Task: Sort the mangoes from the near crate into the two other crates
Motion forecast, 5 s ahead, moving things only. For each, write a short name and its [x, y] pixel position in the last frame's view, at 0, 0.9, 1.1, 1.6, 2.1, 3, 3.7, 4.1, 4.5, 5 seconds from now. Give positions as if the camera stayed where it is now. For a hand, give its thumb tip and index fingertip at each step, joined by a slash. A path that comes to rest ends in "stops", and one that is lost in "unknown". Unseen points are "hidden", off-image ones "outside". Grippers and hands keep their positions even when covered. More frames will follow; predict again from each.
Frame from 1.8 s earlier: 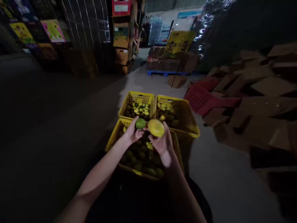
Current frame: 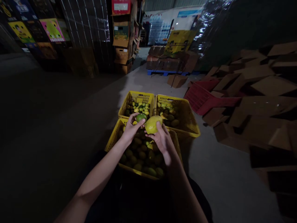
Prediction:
large yellow mango: [154, 125] [158, 123] [158, 123] [160, 122] [159, 127] [167, 136] hidden hidden hidden hidden
left hand: [145, 119]/[141, 114] [153, 131]/[143, 118] [152, 132]/[142, 118] [146, 123]/[138, 116] [137, 115]/[144, 115] [126, 121]/[124, 122] [128, 143]/[125, 139] [129, 143]/[126, 140] [135, 145]/[132, 141] [140, 147]/[136, 142]
right hand: [156, 121]/[153, 121] [152, 129]/[162, 119] [152, 129]/[162, 119] [156, 127]/[165, 118] [167, 120]/[160, 120] [172, 129]/[167, 127] unknown

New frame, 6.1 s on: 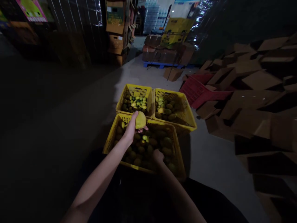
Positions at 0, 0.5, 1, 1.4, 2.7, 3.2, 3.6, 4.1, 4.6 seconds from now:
yellow mango: [140, 120] [138, 123] [139, 121] [148, 121] [145, 127] [149, 131] [164, 131] [162, 128] [161, 127]
long yellow-green mango: hidden hidden [149, 139] [165, 133] [162, 129] [153, 121] [152, 126] [146, 126] [141, 124]
left hand: [137, 111]/[145, 122] [135, 112]/[143, 124] [133, 111]/[142, 120] [150, 123]/[149, 118] [143, 121]/[150, 120] [146, 122]/[148, 122] [148, 116]/[156, 120] [145, 110]/[151, 118] [137, 111]/[144, 114]
right hand: [151, 153]/[154, 152] [151, 146]/[152, 144] [157, 140]/[154, 140] [164, 139]/[163, 130] [170, 122]/[157, 122] [144, 137]/[149, 123] [158, 134]/[161, 124] [155, 134]/[162, 123] [168, 128]/[163, 125]

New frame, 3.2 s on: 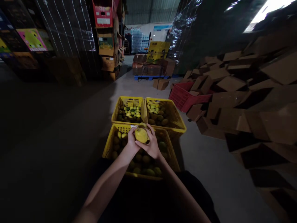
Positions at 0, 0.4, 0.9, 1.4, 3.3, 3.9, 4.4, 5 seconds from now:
yellow mango: [141, 135] [152, 134] [150, 131] [149, 130] [136, 124] [130, 129] [132, 129] [129, 129]
long yellow-green mango: [143, 126] [142, 130] [136, 130] [133, 129] [137, 137] [147, 133] [149, 132] [147, 135]
left hand: [138, 128]/[139, 128] [139, 122]/[145, 125] [134, 117]/[140, 123] [129, 119]/[135, 121] [131, 120]/[138, 121] [126, 123]/[131, 120] [129, 121]/[133, 122] [127, 122]/[133, 122]
right hand: [137, 141]/[140, 128] [147, 137]/[150, 128] [145, 137]/[150, 126] [154, 130]/[150, 128] [132, 143]/[141, 131] [153, 128]/[144, 128] [150, 128]/[147, 128] [151, 127]/[144, 127]

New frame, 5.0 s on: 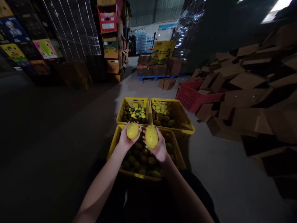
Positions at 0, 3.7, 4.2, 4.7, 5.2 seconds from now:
yellow-green mango: hidden hidden [162, 137] [171, 144] [169, 142]
left hand: [131, 123]/[137, 123] [144, 152]/[144, 155] [155, 132]/[157, 125] [134, 148]/[133, 147] [131, 156]/[132, 150]
right hand: [155, 128]/[148, 128] [171, 133]/[171, 132] [169, 128]/[165, 129] [172, 134]/[170, 135] [169, 133]/[168, 134]

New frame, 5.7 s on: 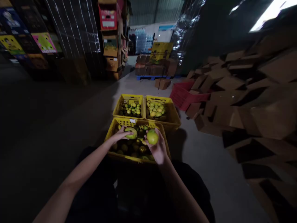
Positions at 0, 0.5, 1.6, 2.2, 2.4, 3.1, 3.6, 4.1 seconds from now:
yellow-green mango: [152, 137] [142, 138] [150, 127] [144, 129] [143, 130] [142, 132] [147, 129] [136, 124]
plump yellow-green mango: [131, 133] [124, 130] [134, 121] [132, 129] [132, 129] [131, 128] [130, 128] [134, 134]
left hand: [133, 132]/[130, 128] [121, 123]/[130, 126] [130, 116]/[136, 117] [130, 123]/[133, 122] [130, 122]/[134, 122] [127, 122]/[130, 122] [126, 123]/[132, 121] [131, 126]/[132, 126]
right hand: [154, 127]/[153, 128] [144, 129]/[141, 131] [151, 121]/[150, 121] [146, 122]/[142, 125] [141, 125]/[141, 125] [145, 125]/[140, 127] [149, 123]/[146, 123] [130, 140]/[134, 126]

